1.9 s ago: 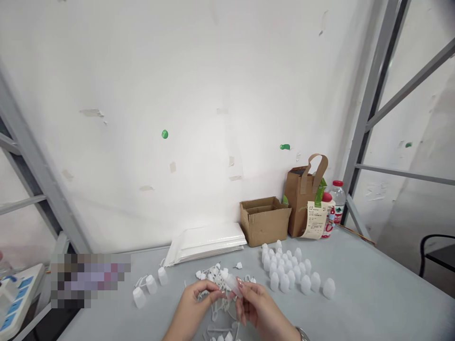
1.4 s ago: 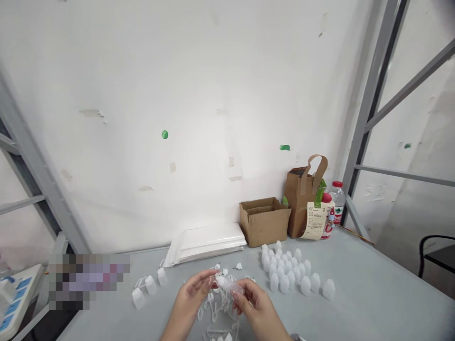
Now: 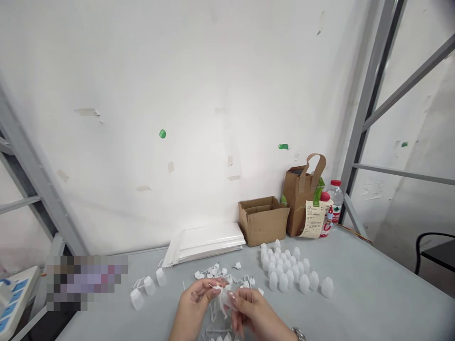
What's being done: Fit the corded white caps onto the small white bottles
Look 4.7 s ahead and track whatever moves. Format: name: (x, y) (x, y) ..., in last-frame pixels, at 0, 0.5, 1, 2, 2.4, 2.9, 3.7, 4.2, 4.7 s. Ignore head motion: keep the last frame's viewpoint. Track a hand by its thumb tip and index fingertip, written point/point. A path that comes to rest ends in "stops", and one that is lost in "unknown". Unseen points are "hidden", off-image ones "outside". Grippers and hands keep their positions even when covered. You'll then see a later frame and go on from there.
corded white cap: (217, 287) (214, 269) (214, 274) (218, 290) (219, 291) (219, 289) (218, 293) (219, 289) (221, 284)
left hand: (220, 286)/(221, 288) (213, 280)/(213, 266) (206, 274)/(213, 271) (210, 274)/(219, 278) (213, 277)/(222, 281) (210, 274)/(221, 277) (211, 275)/(224, 281) (214, 279)/(223, 273) (218, 281)/(228, 270)

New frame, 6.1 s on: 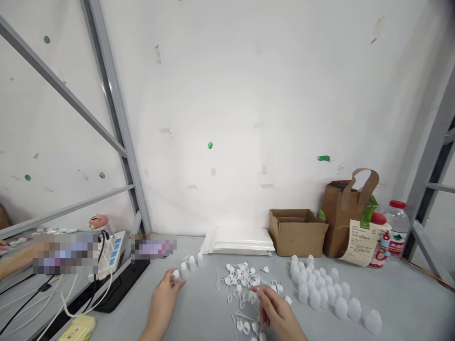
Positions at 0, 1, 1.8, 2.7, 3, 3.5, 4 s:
small white bottle: hidden hidden hidden (260, 290) (253, 297) (253, 297) (257, 296)
corded white cap: hidden hidden (238, 284) (237, 270) (241, 277) (248, 285) (251, 282)
left hand: (180, 279)/(178, 272) (232, 258)/(230, 254) (239, 278)/(235, 281) (236, 264)/(237, 265) (242, 273)/(245, 275) (247, 275)/(254, 286) (251, 278)/(259, 279)
right hand: (258, 289)/(248, 294) (283, 275)/(280, 272) (301, 286)/(295, 289) (256, 295)/(256, 290) (253, 305)/(251, 302) (250, 306)/(249, 303) (252, 302)/(256, 301)

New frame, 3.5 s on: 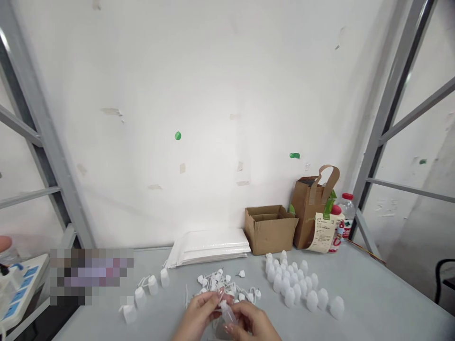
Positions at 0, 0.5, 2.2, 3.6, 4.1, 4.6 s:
left hand: (222, 292)/(230, 302) (227, 296)/(235, 292) (219, 300)/(231, 288) (225, 305)/(235, 297) (225, 305)/(236, 291) (224, 303)/(238, 291)
right hand: (225, 328)/(224, 322) (227, 321)/(232, 317) (234, 319)/(222, 325) unknown

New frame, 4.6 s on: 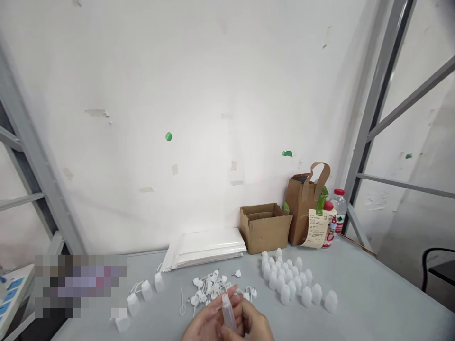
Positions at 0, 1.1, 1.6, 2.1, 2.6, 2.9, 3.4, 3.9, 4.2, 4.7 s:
small white bottle: (229, 316) (233, 298) (232, 301) (229, 306) (230, 305) (227, 313) (230, 317) (228, 314) (226, 310) (225, 307)
corded white cap: (225, 298) (210, 338) (206, 332) (206, 331) (204, 337) (208, 301) (218, 298) (218, 301) (216, 294) (212, 291)
left hand: (219, 302)/(233, 290) (206, 335)/(209, 329) (206, 323)/(209, 326) (204, 311)/(205, 314) (206, 336)/(205, 329) (210, 289)/(204, 300) (218, 294)/(218, 288) (220, 297)/(217, 292) (216, 293)/(216, 285) (215, 291)/(213, 286)
right hand: (218, 325)/(223, 318) (227, 307)/(230, 308) (224, 312)/(229, 310) (224, 322)/(228, 317) (225, 321)/(229, 317) (226, 331)/(229, 323) (233, 327)/(234, 323) (237, 319)/(229, 320) (225, 326)/(226, 321) (225, 310)/(225, 308)

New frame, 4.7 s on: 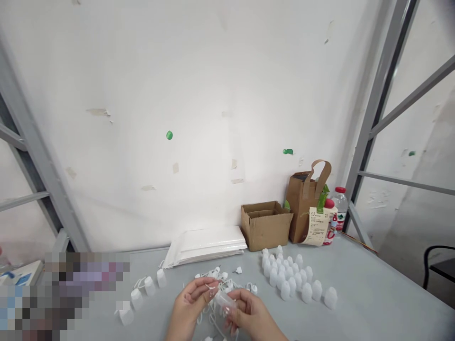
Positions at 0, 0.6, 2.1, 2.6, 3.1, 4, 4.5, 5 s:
small white bottle: (225, 302) (224, 303) hidden hidden hidden (231, 307) (229, 310) (209, 302)
corded white cap: (213, 287) (213, 291) (216, 295) (223, 295) (212, 275) (218, 298) (219, 303) (202, 293)
left hand: (216, 287)/(214, 282) (215, 288)/(213, 281) (224, 297)/(223, 288) (221, 293)/(221, 296) (207, 278)/(210, 274) (211, 283)/(214, 283) (217, 289)/(220, 287) (201, 279)/(205, 275)
right hand: (226, 305)/(226, 304) (227, 303)/(229, 316) unknown

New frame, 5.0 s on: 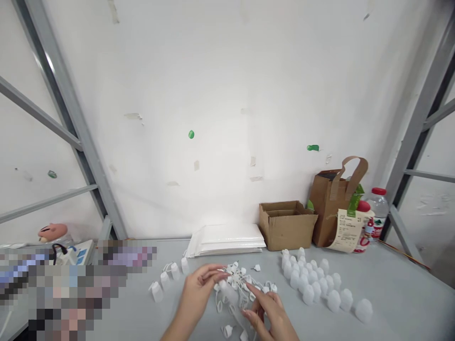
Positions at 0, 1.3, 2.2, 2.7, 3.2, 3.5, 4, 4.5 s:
small white bottle: (230, 294) hidden (181, 281) (181, 281) (181, 289) (182, 294) (128, 322) (149, 302)
corded white cap: (223, 284) hidden (189, 272) (189, 272) (191, 285) (192, 294) (132, 315) (146, 296)
left hand: (222, 271)/(225, 268) (193, 261)/(197, 258) (221, 273)/(223, 264) (224, 282)/(224, 282) (182, 278)/(190, 276) (175, 302)/(185, 303) (141, 311)/(140, 305) (151, 299)/(145, 287)
right hand: (246, 310)/(242, 288) (243, 312)/(241, 296) (295, 268)/(295, 268) (292, 271)/(293, 276) (282, 274)/(281, 280) stops

